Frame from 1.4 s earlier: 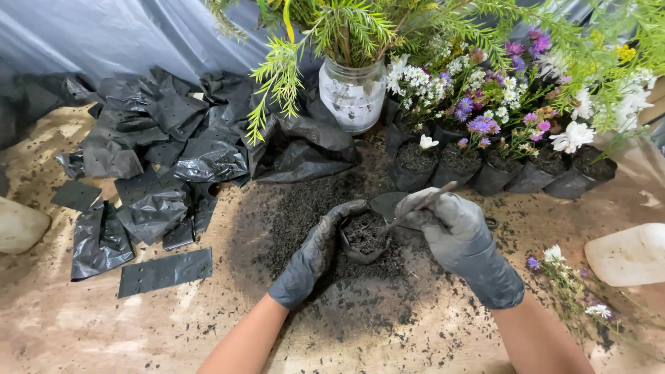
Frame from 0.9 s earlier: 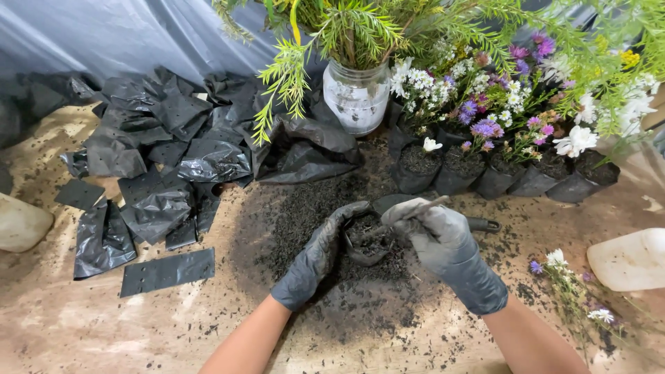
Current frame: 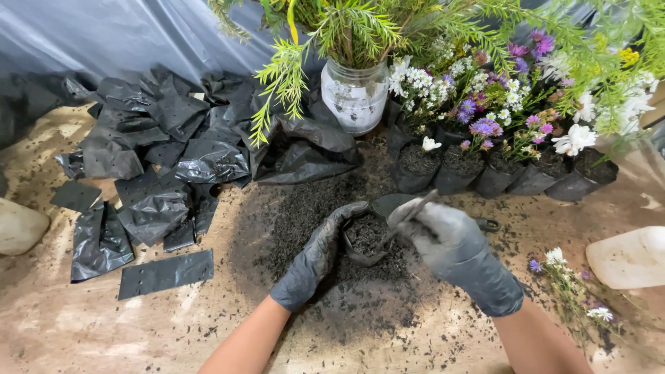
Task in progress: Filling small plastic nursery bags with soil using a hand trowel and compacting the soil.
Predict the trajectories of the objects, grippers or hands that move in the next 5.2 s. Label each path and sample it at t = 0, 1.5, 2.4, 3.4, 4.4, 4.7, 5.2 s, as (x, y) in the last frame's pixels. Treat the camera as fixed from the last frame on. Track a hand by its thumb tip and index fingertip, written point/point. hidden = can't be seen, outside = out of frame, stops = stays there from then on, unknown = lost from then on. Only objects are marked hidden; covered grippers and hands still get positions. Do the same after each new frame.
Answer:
thin dark wooden stick: (407, 217) (464, 197) (425, 288) stops
metal hand trowel with black handle: (421, 215) (421, 215) (431, 213) (425, 223) (393, 206) (406, 205) (438, 219)
left hand: (340, 209)/(358, 202) (327, 221)/(349, 197) (337, 206)/(326, 184) (321, 193)/(321, 174) (335, 210)/(329, 195) (328, 195)/(325, 185) (325, 200)/(337, 187)
right hand: (393, 219)/(394, 213) (446, 225)/(422, 208) (443, 237)/(446, 217) (475, 246)/(454, 216) (415, 213)/(408, 201) (439, 220)/(429, 203) (493, 258)/(464, 221)

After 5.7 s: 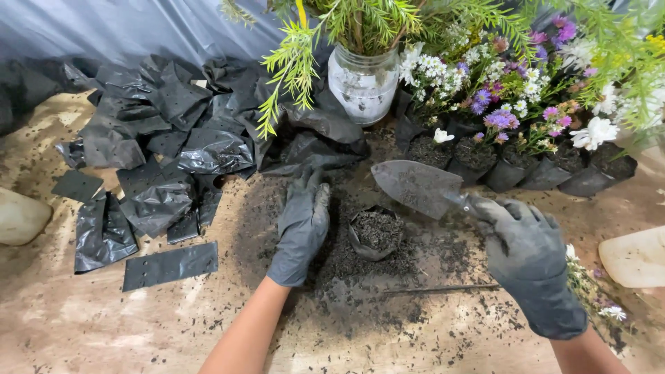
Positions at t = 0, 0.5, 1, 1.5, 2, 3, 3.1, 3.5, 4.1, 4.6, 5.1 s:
metal hand trowel with black handle: (453, 198) (398, 200) (435, 205) (425, 207) stops
bunch of white and purple flower sprigs: (587, 288) (587, 288) (587, 288) (587, 288) (587, 288) (587, 288) (587, 288) (587, 288) (587, 288) (587, 288) (601, 284)
left hand: (324, 190)/(319, 169) (351, 204)/(340, 181) (324, 197)/(323, 180) (345, 205)/(344, 185) (354, 204)/(353, 188) (351, 211)/(362, 185) (354, 213)/(364, 187) (377, 223)/(368, 192) (369, 267)/(354, 182) (373, 276)/(362, 182) (375, 272)/(365, 185)
right hand: (492, 234)/(481, 200) (416, 209)/(409, 195) (466, 219)/(459, 201) (452, 227)/(445, 205) (369, 270)/(373, 204) (363, 267)/(370, 201) (365, 267)/(372, 199) (417, 220)/(415, 216) (555, 280)/(553, 265) (611, 325)/(614, 319) (626, 301)/(623, 291)

